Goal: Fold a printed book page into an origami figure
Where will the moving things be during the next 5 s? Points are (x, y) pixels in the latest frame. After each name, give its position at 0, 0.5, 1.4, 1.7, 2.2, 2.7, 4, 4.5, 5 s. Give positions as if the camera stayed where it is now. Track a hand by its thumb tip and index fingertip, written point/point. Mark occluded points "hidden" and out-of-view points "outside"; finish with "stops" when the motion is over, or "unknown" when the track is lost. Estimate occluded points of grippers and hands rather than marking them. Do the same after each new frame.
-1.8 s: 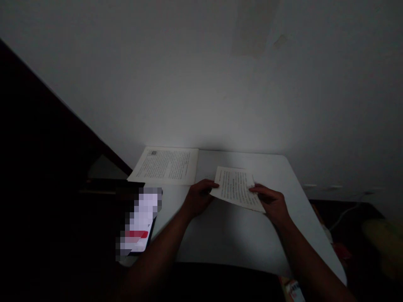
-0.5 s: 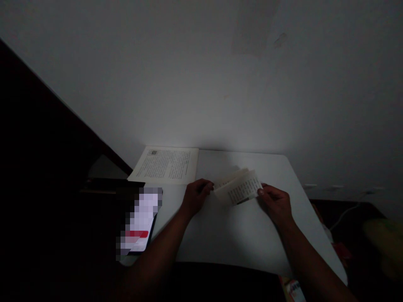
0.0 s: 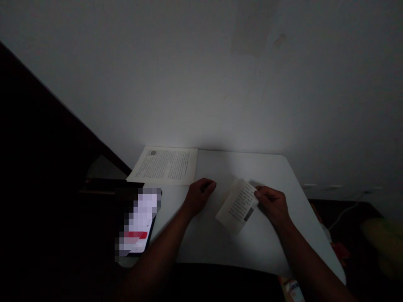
printed book page with a small photo: (237, 206) (237, 189) (235, 188) (235, 189) (235, 188) (235, 188) (228, 190) stops
left hand: (216, 184)/(217, 186) (233, 171)/(230, 174) (228, 168)/(226, 169) (228, 168)/(227, 169) (228, 168)/(227, 170) (228, 168)/(227, 169) (223, 170)/(222, 172) (220, 172)/(220, 174) (220, 172)/(219, 174)
right hand: (256, 194)/(257, 202) (248, 173)/(249, 167) (247, 172)/(244, 170) (248, 172)/(245, 169) (248, 172)/(245, 169) (249, 172)/(246, 170) (246, 174)/(245, 171) (239, 178)/(239, 176) (238, 177)/(238, 176)

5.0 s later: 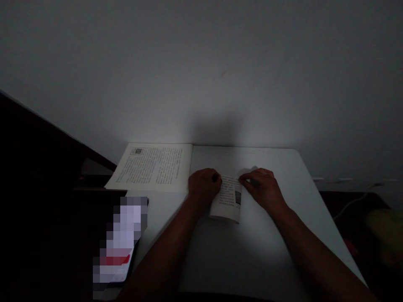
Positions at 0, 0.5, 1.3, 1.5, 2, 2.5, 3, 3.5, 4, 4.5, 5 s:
printed book page with a small photo: (227, 198) (225, 198) (225, 199) (225, 199) (225, 200) (226, 200) (227, 201) (230, 203) (243, 206) (243, 210) (249, 207)
left hand: (219, 176)/(217, 178) (217, 176)/(216, 177) (217, 175)/(215, 178) (217, 175)/(216, 178) (217, 175)/(215, 177) (217, 175)/(215, 177) (218, 177)/(215, 179) (217, 180)/(213, 180) (231, 194)/(228, 183) (232, 192)/(232, 182) (237, 188)/(235, 187)
right hand: (241, 181)/(240, 179) (240, 184)/(240, 181) (240, 192)/(240, 180) (239, 193)/(240, 180) (239, 202)/(242, 181) (239, 221)/(241, 181) (243, 197)/(243, 183) (239, 187)/(239, 179) (240, 186)/(239, 181) (238, 191)/(238, 183) (249, 184)/(248, 184)

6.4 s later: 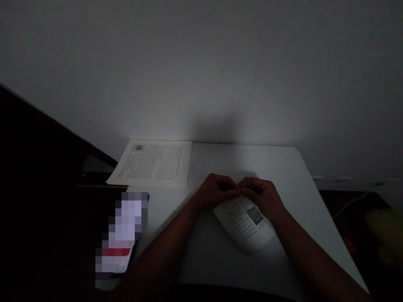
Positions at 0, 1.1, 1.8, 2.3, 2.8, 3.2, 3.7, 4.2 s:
printed book page with a small photo: (244, 221) (242, 212) (240, 199) (240, 186) stops
left hand: (240, 194)/(238, 195) (235, 187)/(234, 187) (228, 178)/(231, 178) (222, 174)/(220, 175) (224, 181)/(224, 177) (222, 186)/(223, 177) (222, 198)/(223, 175) (222, 198)/(223, 176)
right hand: (241, 189)/(242, 192) (239, 184)/(238, 186) (245, 183)/(246, 190) (260, 176)/(260, 179) (237, 190)/(235, 178) (233, 192)/(231, 180) (232, 192)/(229, 181) (228, 194)/(222, 181)

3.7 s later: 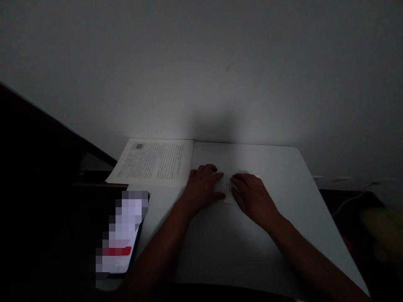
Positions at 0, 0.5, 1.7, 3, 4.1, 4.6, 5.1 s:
left hand: (224, 197)/(224, 174) (223, 197)/(225, 175) (225, 198)/(227, 187) (225, 200)/(225, 186) (227, 208)/(224, 185) (228, 208)/(225, 180) (229, 207)/(226, 195)
right hand: (234, 191)/(230, 180) (230, 193)/(223, 181) (229, 195)/(233, 173) (229, 197)/(240, 169) (252, 188)/(245, 170) (263, 177)/(257, 164) (265, 174)/(260, 164)

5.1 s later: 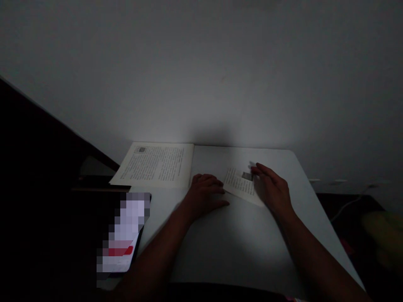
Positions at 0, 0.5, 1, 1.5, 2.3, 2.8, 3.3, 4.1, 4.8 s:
printed book page with a small photo: (243, 185) (241, 186) (241, 192) (234, 192) (238, 189) (227, 178) (226, 177) (230, 180) (227, 177)
left hand: (227, 206)/(225, 194) (217, 192)/(224, 183) (225, 198)/(230, 189) (216, 182)/(214, 172) (217, 184)/(216, 181) (208, 176)/(210, 175) (209, 178)/(204, 174) (211, 178)/(209, 177) (211, 182)/(215, 179)
right hand: (261, 174)/(257, 165) (258, 175)/(254, 164) (254, 178)/(249, 164) (254, 182)/(251, 167) (259, 176)/(259, 166) (239, 201)/(238, 181) (237, 202)/(233, 196) (236, 204)/(232, 201) (236, 204)/(233, 200)

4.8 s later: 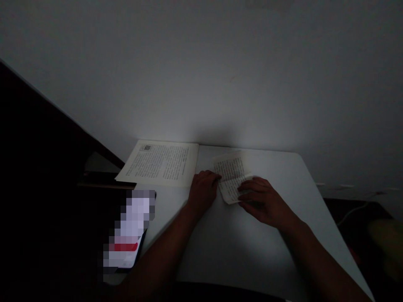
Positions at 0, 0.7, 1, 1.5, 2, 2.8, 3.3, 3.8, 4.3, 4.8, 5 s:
printed book page with a small photo: (233, 178) (233, 175) (232, 175) (233, 175) (235, 175) (242, 175) stops
left hand: (217, 182)/(220, 179) (217, 181)/(220, 178) (218, 182)/(220, 178) (217, 181)/(220, 178) (218, 181)/(221, 178) (243, 206)/(243, 188) (246, 209)/(240, 187) (246, 210)/(240, 187) (246, 210)/(241, 187) (246, 210)/(240, 187) (246, 210)/(238, 186)
right hand: (242, 205)/(239, 201) (245, 196)/(242, 198) (246, 193)/(244, 196) (245, 187)/(249, 197) (246, 186)/(251, 198) (249, 181)/(250, 187) stops

